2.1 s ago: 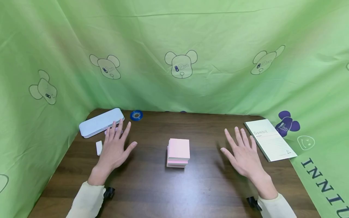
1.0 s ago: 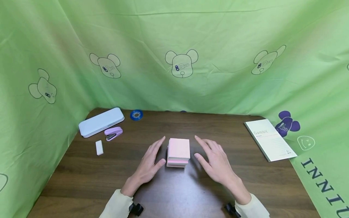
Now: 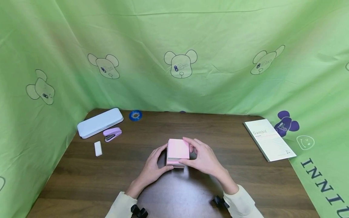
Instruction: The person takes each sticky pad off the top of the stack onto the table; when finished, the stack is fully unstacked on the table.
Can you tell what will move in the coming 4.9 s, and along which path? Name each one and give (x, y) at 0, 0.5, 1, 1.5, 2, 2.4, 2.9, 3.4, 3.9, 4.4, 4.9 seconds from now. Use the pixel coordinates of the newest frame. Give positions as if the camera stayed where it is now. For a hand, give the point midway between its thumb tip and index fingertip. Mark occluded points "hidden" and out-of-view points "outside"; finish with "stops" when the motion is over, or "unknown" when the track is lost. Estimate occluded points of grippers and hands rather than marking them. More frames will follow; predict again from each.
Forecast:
pink sticky pad: (178, 148) (178, 149) (178, 149) (178, 149) (187, 140) (196, 127) (198, 129) (197, 125) stops
right hand: (184, 151) (184, 151) (184, 151) (184, 152) (193, 143) (202, 130) (204, 130) (204, 127) (204, 123) (205, 125) (199, 130)

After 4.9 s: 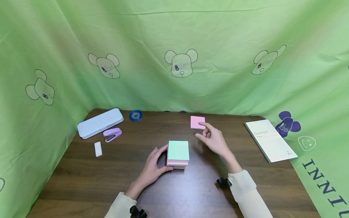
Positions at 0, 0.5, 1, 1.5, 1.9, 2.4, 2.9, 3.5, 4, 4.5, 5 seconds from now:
mint green sticky pad: (178, 150) (178, 150) (178, 151) (181, 150) (196, 140) (212, 132) (214, 132) (214, 127) (213, 124) stops
right hand: (200, 130) (186, 144) (183, 153) (184, 153) (200, 143) (217, 135) (219, 132) (220, 130) (219, 127) (221, 127) (210, 134)

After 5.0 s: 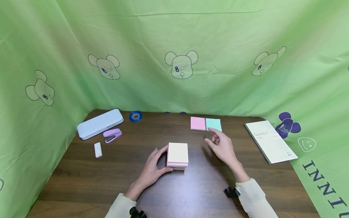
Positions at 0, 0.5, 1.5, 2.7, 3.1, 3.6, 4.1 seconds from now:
pale yellow sticky pad: (178, 152) (178, 152) (177, 154) (222, 136) (231, 137) (232, 134) (230, 127)
right hand: (210, 135) (196, 144) (183, 158) (228, 139) (238, 140) (238, 138) (237, 130)

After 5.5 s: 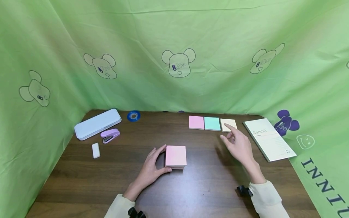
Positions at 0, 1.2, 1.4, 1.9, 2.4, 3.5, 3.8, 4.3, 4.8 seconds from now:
pink sticky pad: (176, 155) (176, 155) (176, 155) (179, 153) (195, 139) stops
right hand: (226, 131) (182, 157) (181, 157) (184, 156) (200, 142) (203, 140) (202, 140) (191, 145) (180, 157)

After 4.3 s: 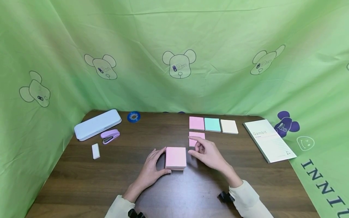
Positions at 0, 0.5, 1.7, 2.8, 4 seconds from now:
pink sticky pad: (176, 157) (176, 157) (194, 149) (215, 142) (214, 142)
right hand: (191, 146) (181, 158) (198, 152) (221, 143) (220, 142)

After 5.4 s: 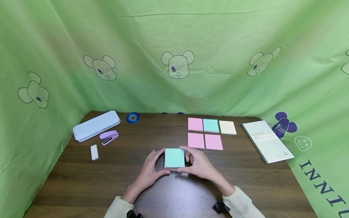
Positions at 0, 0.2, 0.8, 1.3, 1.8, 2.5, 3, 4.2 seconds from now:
mint green sticky pad: (174, 157) (174, 158) (180, 154) (201, 148) (222, 146) (233, 144) (232, 143) (233, 141)
right hand: (181, 160) (180, 160) (186, 157) (207, 152) (228, 149) (241, 146) (240, 146) (214, 144)

